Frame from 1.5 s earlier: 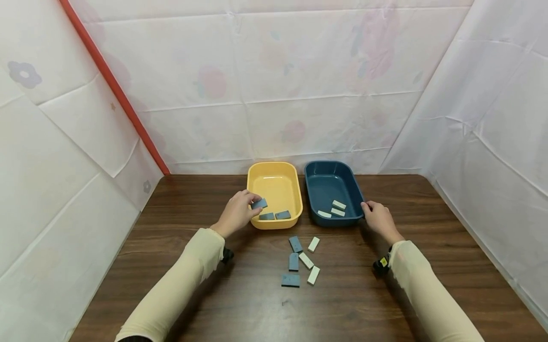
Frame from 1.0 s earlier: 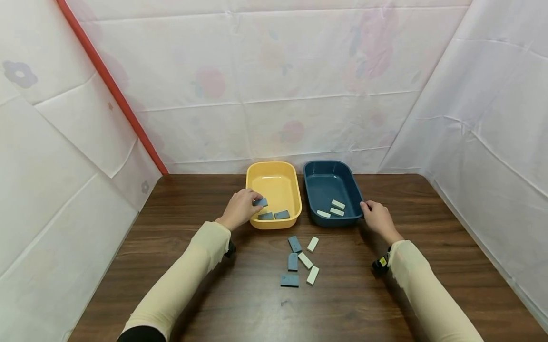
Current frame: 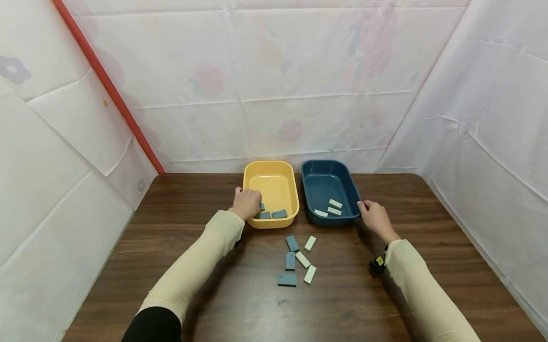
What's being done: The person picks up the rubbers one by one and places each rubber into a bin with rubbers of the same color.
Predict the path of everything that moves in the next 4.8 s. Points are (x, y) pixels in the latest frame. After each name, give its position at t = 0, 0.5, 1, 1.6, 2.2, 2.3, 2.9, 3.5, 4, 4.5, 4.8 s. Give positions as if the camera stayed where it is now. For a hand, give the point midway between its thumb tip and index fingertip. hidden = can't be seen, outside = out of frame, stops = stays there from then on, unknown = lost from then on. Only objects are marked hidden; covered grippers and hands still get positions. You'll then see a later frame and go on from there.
left hand: (249, 206) (254, 204) (251, 192) (243, 188) (234, 192) (234, 193) (236, 198) stops

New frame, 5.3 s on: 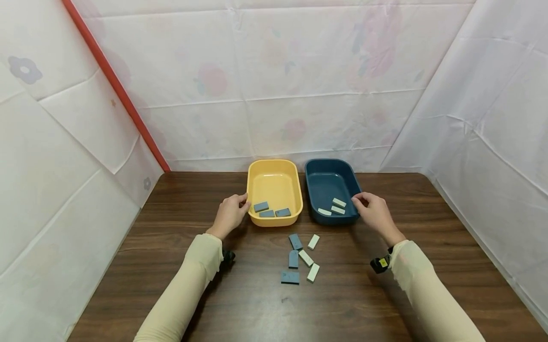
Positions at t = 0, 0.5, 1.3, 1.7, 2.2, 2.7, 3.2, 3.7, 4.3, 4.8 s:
white rubber: (313, 241) (313, 241) (313, 241) (313, 241) (313, 241) (312, 243) (312, 245) (311, 244) (312, 235) (317, 221)
right hand: (347, 200) (336, 205) (315, 226) (309, 235) (306, 244) (304, 246) (303, 249) (302, 247) (302, 239) (306, 225)

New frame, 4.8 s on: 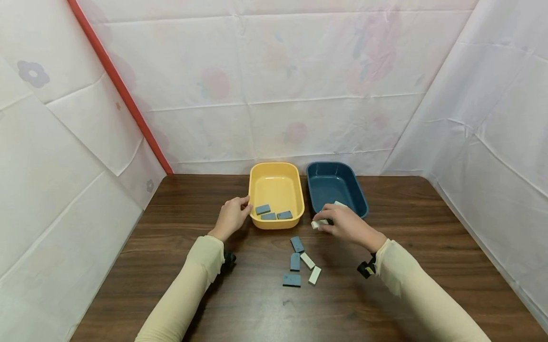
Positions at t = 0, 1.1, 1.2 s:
white rubber: (319, 223) (324, 198) (324, 198)
right hand: (308, 227) (315, 200) (315, 200)

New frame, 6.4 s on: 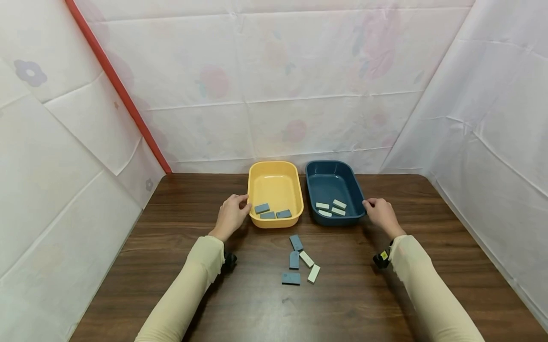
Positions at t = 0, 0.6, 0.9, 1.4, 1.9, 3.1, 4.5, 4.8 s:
left hand: (243, 200) (258, 205) (271, 213) (285, 230) (292, 238) (292, 247) (294, 241) (293, 237)

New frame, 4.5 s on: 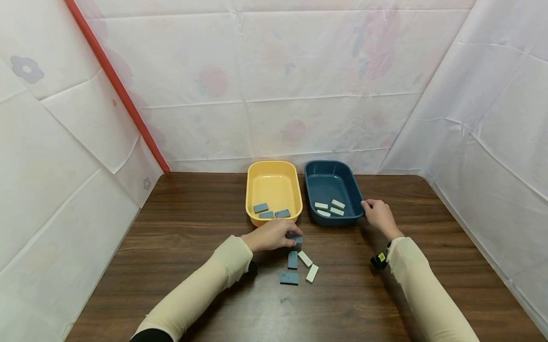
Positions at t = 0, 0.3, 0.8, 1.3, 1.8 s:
blue-gray rubber: (295, 238) (295, 235) (293, 223) (288, 211) (280, 204)
left hand: (292, 241) (292, 237) (290, 225) (285, 213) (276, 205)

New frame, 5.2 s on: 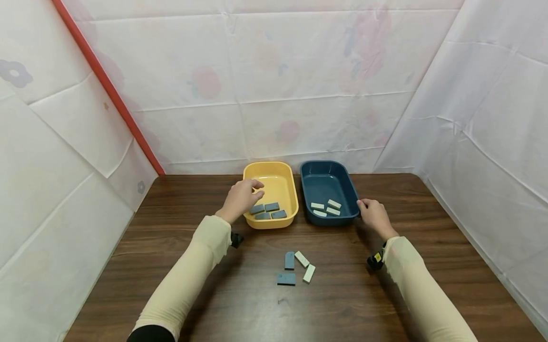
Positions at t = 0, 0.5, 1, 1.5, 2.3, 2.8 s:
left hand: (257, 190) (251, 192) (242, 193) (237, 196) stops

